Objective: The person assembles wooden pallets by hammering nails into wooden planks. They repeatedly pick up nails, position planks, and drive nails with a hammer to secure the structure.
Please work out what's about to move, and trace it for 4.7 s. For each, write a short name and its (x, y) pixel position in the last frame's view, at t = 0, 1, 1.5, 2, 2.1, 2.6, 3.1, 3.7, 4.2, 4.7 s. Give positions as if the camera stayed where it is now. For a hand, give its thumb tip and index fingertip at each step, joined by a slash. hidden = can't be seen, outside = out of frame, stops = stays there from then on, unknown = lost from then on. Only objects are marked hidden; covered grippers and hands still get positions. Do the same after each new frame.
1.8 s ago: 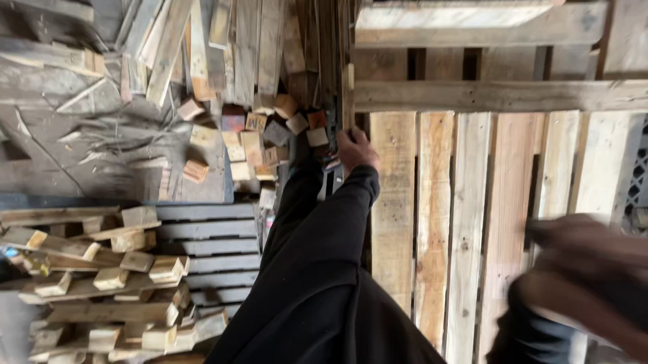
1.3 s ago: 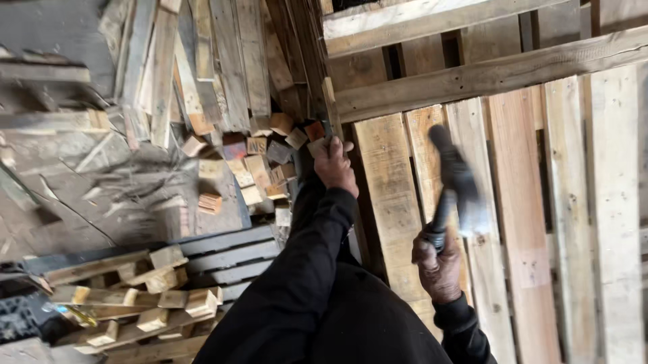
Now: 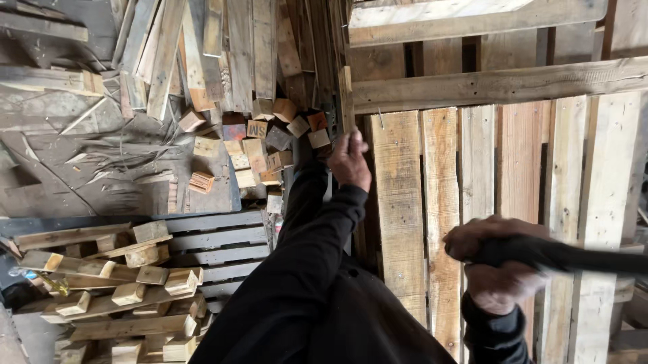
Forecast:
claw hammer with black grip: (577, 259) (408, 214) (397, 214) (400, 215) (399, 217) (398, 225) (397, 224) (411, 203) (411, 204) (415, 199)
handful of dark nails: hidden hidden hidden hidden hidden hidden hidden (350, 109) (367, 128) (370, 133)
left hand: (357, 135)/(357, 132) (344, 112)/(350, 98) (354, 66)/(349, 64) (345, 90)/(335, 87) (341, 99)/(335, 89) (349, 104)/(345, 101) (340, 105)/(327, 101) (362, 116)/(354, 116) (378, 128)/(377, 121) (379, 132)/(380, 124)
right hand: (495, 265)/(483, 240) (398, 244)/(393, 252) (393, 245)/(388, 252) (395, 248)/(388, 256) (395, 250)/(387, 257) (393, 254)/(387, 263) (392, 255)/(387, 264) (406, 233)/(397, 236) (404, 240)/(401, 244) (408, 237)/(405, 245)

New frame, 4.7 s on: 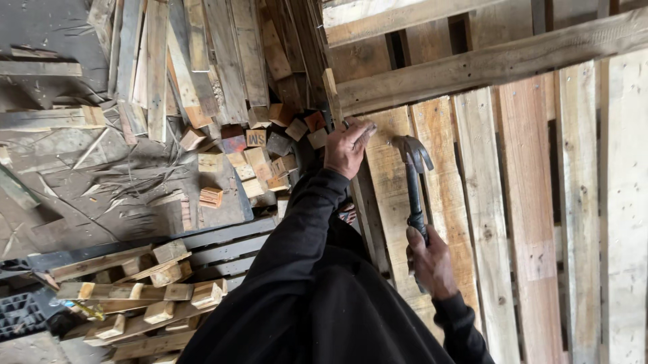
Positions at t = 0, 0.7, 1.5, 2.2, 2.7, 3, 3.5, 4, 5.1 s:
claw hammer with black grip: (414, 192) (505, 177) (418, 155) (532, 175) outside (428, 164) (416, 136) (455, 272) (515, 306)
handful of dark nails: (362, 130) (350, 131) hidden hidden hidden hidden hidden hidden (520, 247)
left hand: (372, 129)/(371, 120) (359, 128)/(358, 120) (343, 142)/(345, 140) (352, 138)/(356, 144) (347, 137)/(355, 143) (347, 138)/(349, 145) (339, 158)/(338, 162) (378, 129)/(382, 125) (521, 254)/(523, 251)
right hand: (410, 232)/(409, 239) (454, 247)/(440, 230) (439, 196)/(432, 195) outside (563, 199)/(551, 198) (436, 215)/(427, 209) (424, 208)/(419, 194) (428, 301)/(425, 293) (494, 327)/(478, 321)

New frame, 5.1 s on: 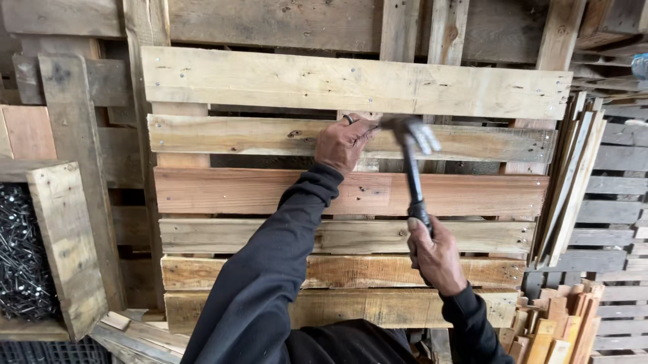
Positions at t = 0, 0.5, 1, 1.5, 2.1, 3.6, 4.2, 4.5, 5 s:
claw hammer with black grip: (413, 180) (421, 168) (447, 154) (469, 155) (442, 162) (555, 289) (577, 267) (408, 188) (394, 177)
handful of dark nails: (364, 129) (325, 94) (328, 89) (323, 90) (330, 144) (322, 130) (295, 162) (294, 169) (312, 147)
left hand: (371, 132)/(372, 126) (330, 77)/(331, 80) (333, 86)/(327, 74) (334, 84)/(332, 90) (332, 123)/(336, 130) (331, 120)/(334, 116) (277, 137)/(290, 141) (250, 141)/(284, 152) (306, 132)/(320, 129)
right hand: (418, 224)/(412, 229) (420, 208)/(413, 212) (437, 206)/(428, 200) (456, 212)/(445, 218) (423, 221)/(423, 213) (489, 300)/(454, 256) (573, 283)/(524, 226) (403, 233)/(401, 231) (398, 220)/(396, 232)

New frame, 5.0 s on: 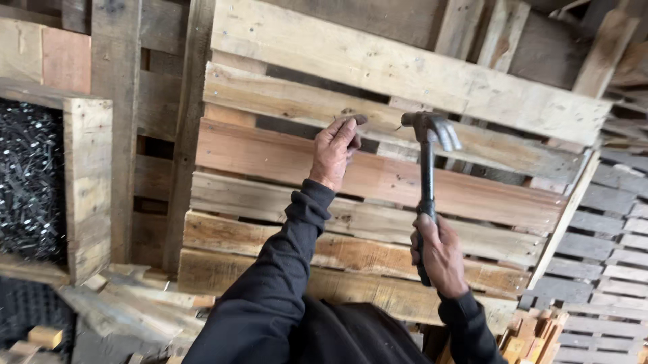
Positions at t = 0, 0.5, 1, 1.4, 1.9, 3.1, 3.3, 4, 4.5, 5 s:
claw hammer with black grip: (427, 180) (434, 182) (426, 178) (621, 283) (451, 191) (441, 228) (412, 215) (564, 273) outside (526, 211)
handful of dark nails: (354, 136) (344, 105) (349, 104) (348, 100) (360, 141) (378, 163) (378, 161) (341, 133) (345, 131) (350, 125)
left hand: (353, 121)/(365, 121) (357, 99)/(356, 97) (364, 95)/(354, 105) (359, 93)/(354, 100) (376, 137)/(374, 142) (388, 161)/(384, 158) (388, 163)/(385, 159) (355, 124)/(353, 122) (353, 119)/(353, 119) (337, 111)/(350, 121)
right hand: (426, 222)/(419, 233) (446, 224)/(444, 234) (440, 213)/(436, 228) (572, 240)/(536, 224) (430, 216)/(426, 221) (420, 275)/(410, 267) (406, 255)/(401, 255) (553, 301)/(516, 276) (598, 307)/(569, 289) (454, 278)/(446, 262)

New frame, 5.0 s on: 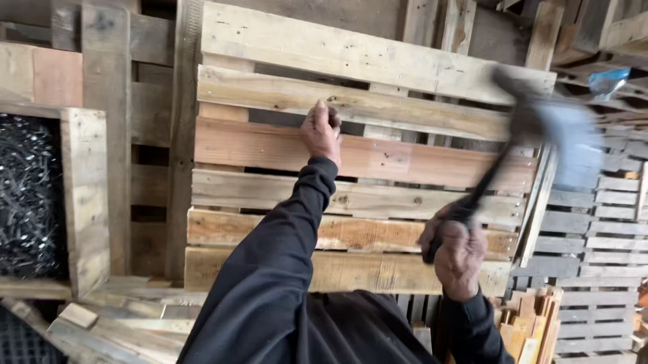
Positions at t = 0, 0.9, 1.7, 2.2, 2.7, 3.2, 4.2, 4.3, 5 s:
claw hammer with black grip: (498, 167) (417, 210) (398, 215) (399, 220) (416, 225) (549, 302) (603, 313) (597, 274) (409, 214)
handful of dark nails: (333, 118) (358, 190) (355, 186) (353, 183) (369, 175) (369, 156) (360, 136) (356, 137) (329, 173)
left hand: (319, 106)/(332, 115) (353, 172)/(363, 161) (345, 280)/(344, 282) (365, 191)/(364, 186) (378, 178)/(380, 170) (371, 150)/(375, 134) (363, 124)/(367, 112) (362, 125)/(366, 111) (344, 170)/(343, 170)
right hand: (447, 237)/(437, 228) (412, 240)/(407, 249) (395, 243)/(389, 248) (391, 250)/(385, 254) (400, 264)/(392, 264) (487, 313)/(467, 281) (581, 297)/(563, 281) (581, 301)/(563, 278) (402, 249)/(400, 253)

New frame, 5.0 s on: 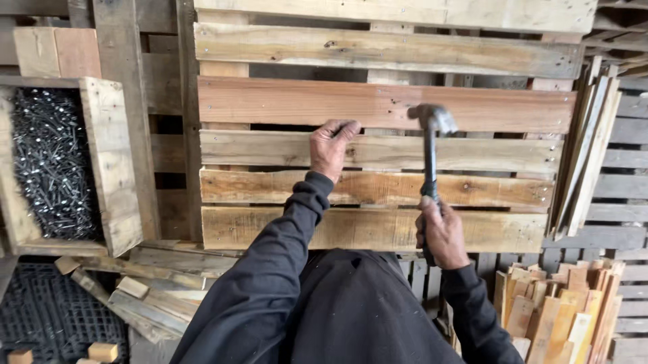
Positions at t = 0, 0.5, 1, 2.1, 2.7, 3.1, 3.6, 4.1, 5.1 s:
claw hammer with black grip: (430, 167) (434, 200) (498, 189) outside (424, 202) (413, 213) (402, 217) (535, 312) (436, 235)
handful of dark nails: (341, 129) (382, 143) (374, 135) (352, 128) (358, 151) (349, 173) (364, 161) (344, 139) (343, 131)
left hand: (357, 124)/(356, 125) (393, 142)/(395, 137) (381, 129)/(383, 120) (360, 114)/(359, 125) (354, 136)/(363, 127) (352, 158)/(354, 158) (378, 163)/(378, 157) (354, 133)/(353, 135) (351, 128)/(348, 130)
right hand: (424, 203)/(422, 209) (421, 243)/(416, 249) (467, 245)/(454, 237) (642, 258)/(612, 246) (409, 231)/(404, 235) (392, 245)/(384, 251) (382, 255)/(377, 260) (421, 280)/(415, 266) (418, 263)/(411, 267)

